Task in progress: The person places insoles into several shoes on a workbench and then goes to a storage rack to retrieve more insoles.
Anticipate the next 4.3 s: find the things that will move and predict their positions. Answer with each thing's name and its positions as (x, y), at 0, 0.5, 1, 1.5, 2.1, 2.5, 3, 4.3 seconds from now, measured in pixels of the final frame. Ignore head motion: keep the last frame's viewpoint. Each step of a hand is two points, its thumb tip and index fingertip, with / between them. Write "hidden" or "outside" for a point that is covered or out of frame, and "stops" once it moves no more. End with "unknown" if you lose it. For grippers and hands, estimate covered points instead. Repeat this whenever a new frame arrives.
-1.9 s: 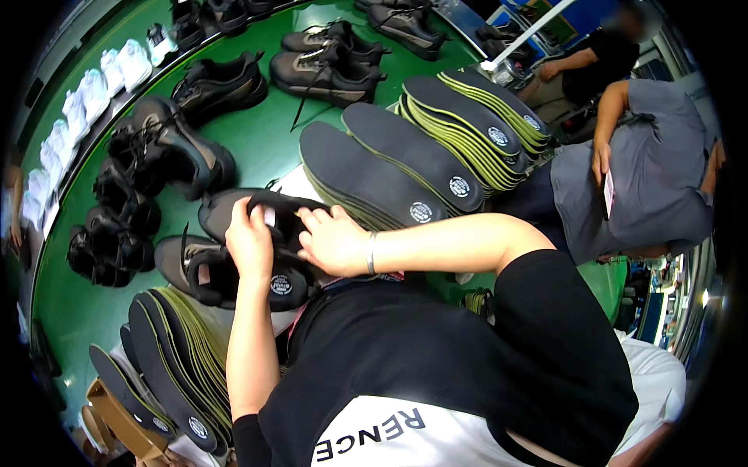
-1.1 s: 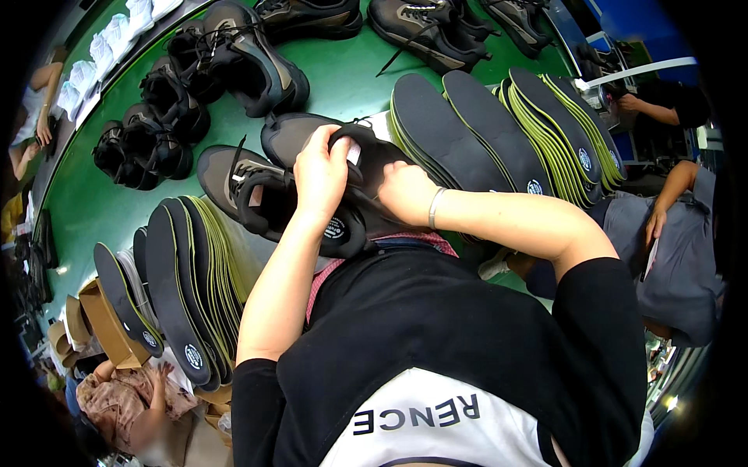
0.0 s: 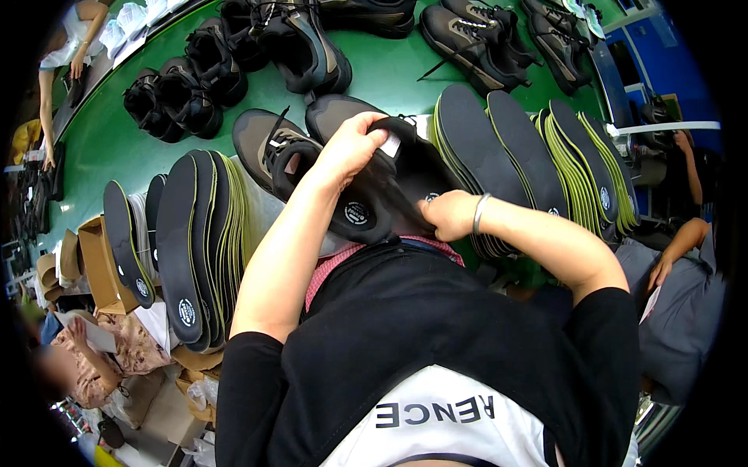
brown and black sneaker: (386, 161) (399, 134) (400, 147) (392, 159) (398, 157) (399, 158) (399, 153) (394, 166)
dark-framed glasses: hidden hidden hidden hidden hidden hidden (70, 255) (421, 135)
left hand: (387, 134)/(392, 123) (339, 194)/(330, 163) (103, 259)/(107, 260) (123, 248)/(125, 250) (118, 265)/(122, 268) (117, 262)/(121, 266) (70, 264)/(72, 260) (383, 155)/(377, 147)
right hand: (444, 228)/(434, 211) (435, 223)/(429, 200) (436, 227)/(439, 211) (425, 236)/(436, 226) (431, 234)/(443, 224) (432, 234)/(443, 225) (448, 215)/(448, 205) (486, 116)/(442, 110)

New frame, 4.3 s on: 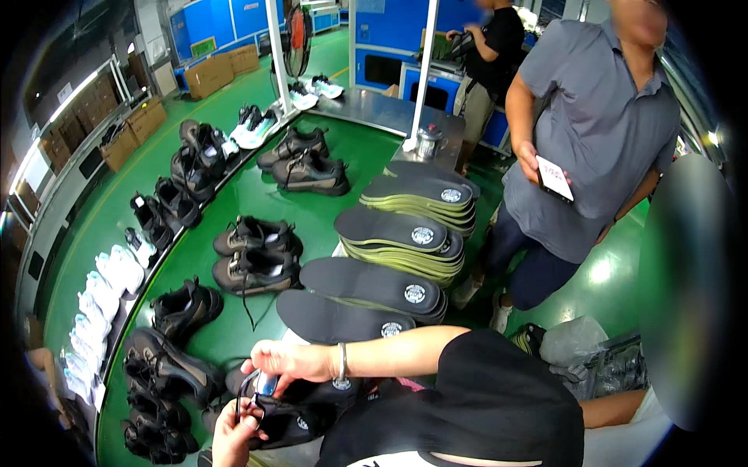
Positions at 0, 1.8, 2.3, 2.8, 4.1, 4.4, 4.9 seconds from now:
brown and black sneaker: (150, 445) (150, 445) (150, 445) (150, 445) (135, 420) (138, 397) (139, 400)
brown and black sneaker: (161, 434) (161, 434) (161, 434) (161, 434) (165, 417) (170, 390) (171, 394)
brown and black sneaker: (175, 364) (175, 364) (175, 364) (175, 364) (185, 306) (192, 290) (192, 290)
brown and black sneaker: (185, 311) (185, 311) (185, 311) (185, 311) (200, 262) (270, 204) (270, 204)
pair of brown and black sneakers: (257, 257) (257, 257) (257, 257) (257, 257) (257, 257) (257, 257) (267, 243)
right hand: (257, 363)/(251, 369) outside outside (154, 373)/(152, 355) (207, 287)/(207, 280) (215, 251)/(216, 238) (289, 254)/(285, 235)

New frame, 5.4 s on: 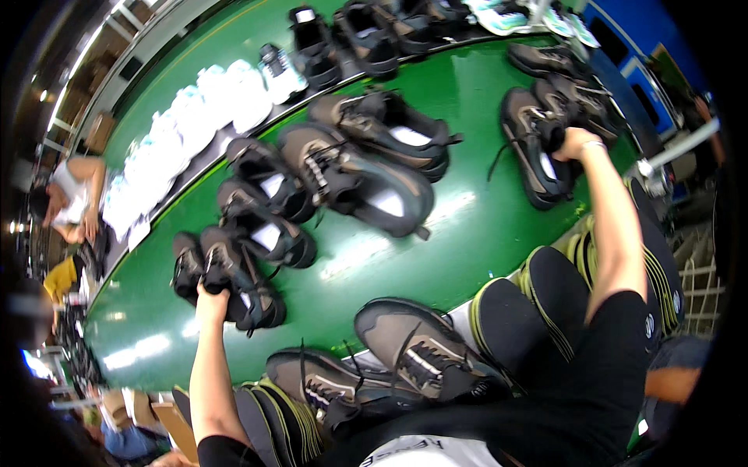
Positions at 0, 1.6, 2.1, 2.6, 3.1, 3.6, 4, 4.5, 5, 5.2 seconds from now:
brown and black sneaker: (427, 350) (427, 350) (427, 350) (438, 351) (436, 341) (436, 346) (436, 346) (445, 356) (405, 368) (389, 394)
brown and black sneaker: (333, 383) (333, 383) (333, 383) (350, 385) (340, 377) (342, 376) (342, 377) (338, 391) (323, 371) (293, 396)
black insole with round logo: (474, 387) (474, 387) (474, 387) (474, 387) (474, 387) (474, 387) (474, 387) (474, 387) (450, 398) (438, 427)
brown and black sneaker: (193, 269) (258, 243) (274, 335) stops
brown and black sneaker: (242, 278) (317, 238) (315, 292) stops
pair of brown and black sneakers: (269, 202) (386, 191) (385, 293) stops
pair of brown and black sneakers: (547, 140) (551, 174) stops
left hand: (225, 290)/(200, 275) (287, 256)/(262, 257) (238, 329)/(244, 292) (315, 412)/(321, 396) (314, 377)/(311, 365) (310, 370)/(311, 358) (311, 368)/(315, 358) (318, 393)/(298, 379) (409, 405)/(374, 391) (368, 435)/(356, 414)
right hand: (567, 144)/(573, 138) (401, 219)/(410, 217) (460, 310)/(459, 287) (447, 388)/(439, 368) (413, 345)/(427, 336) (413, 346)/(427, 337) (413, 341)/(427, 334) (455, 374)/(457, 322) (445, 396)/(435, 377) (455, 434)/(447, 417)

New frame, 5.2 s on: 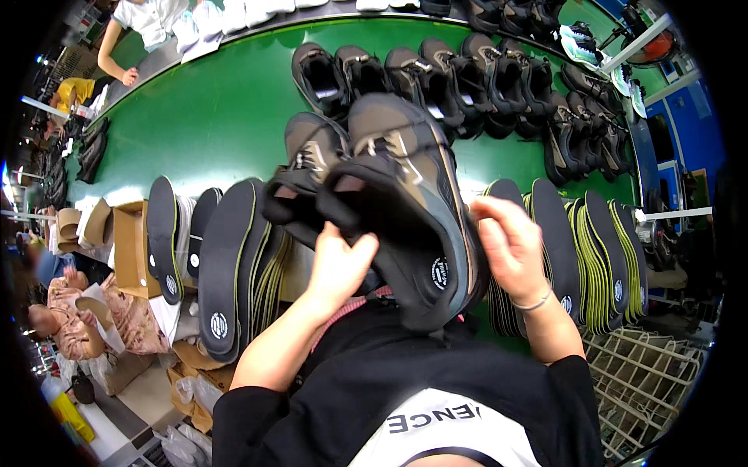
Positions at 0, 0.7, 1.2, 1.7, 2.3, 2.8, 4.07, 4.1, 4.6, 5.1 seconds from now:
brown and black sneaker: (403, 210) (225, 122) stops
brown and black sneaker: (310, 181) (181, 133) stops
brown and black sneaker: (319, 79) (319, 79) (323, 89) (362, 199) (368, 210) (365, 211) (358, 198) stops
brown and black sneaker: (363, 75) (363, 75) (371, 99) (409, 212) (428, 237) (428, 237) (412, 206) (423, 219) (425, 226) (425, 226)
left hand: (373, 235)/(369, 211) (202, 132)/(193, 133) (227, 89)/(221, 80) (339, 215)/(334, 180) (365, 174)/(363, 170) (361, 168)/(366, 166) (439, 247)/(443, 203) (440, 248)/(446, 206) (423, 197)/(413, 168) (421, 196)/(411, 170)
right hand: (479, 225)/(477, 199) (377, 141)/(371, 107) (326, 132)/(335, 117) (364, 278)/(375, 261) (374, 204)/(379, 177) (376, 179)/(377, 181) (448, 246)/(446, 199) (445, 253)/(445, 206) (437, 196)/(429, 199) (435, 195)/(429, 197)

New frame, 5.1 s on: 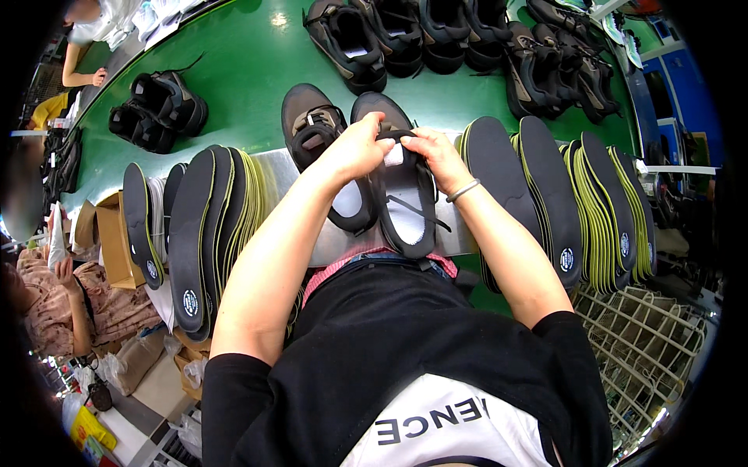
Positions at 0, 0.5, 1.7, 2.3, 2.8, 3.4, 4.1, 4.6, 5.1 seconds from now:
brown and black sneaker: (397, 175) (370, 174) hidden hidden hidden hidden hidden hidden hidden
left hand: (389, 143)/(378, 116) (342, 212)/(325, 154) outside outside outside outside outside (591, 411)/(597, 399) (556, 388)/(560, 374)
right hand: (405, 140)/(399, 143) (444, 198)/(440, 142) outside outside outside outside unknown

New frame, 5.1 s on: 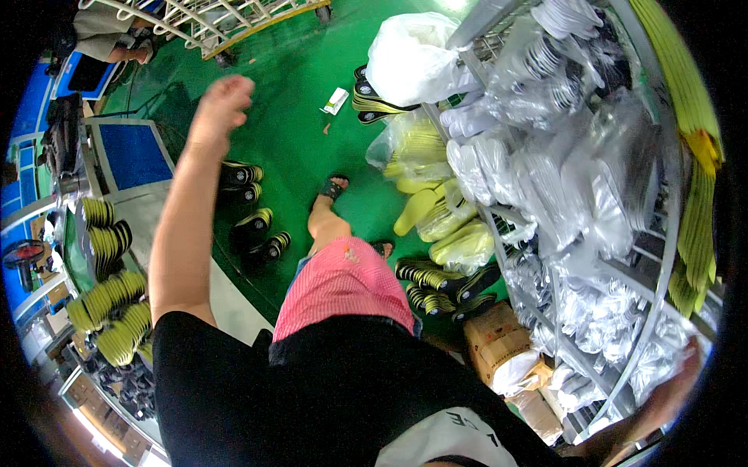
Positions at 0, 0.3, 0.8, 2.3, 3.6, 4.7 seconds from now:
left hand: (256, 78)/(249, 76) (327, 116)/(311, 112) (346, 115)/(333, 102) (542, 2)/outside unknown

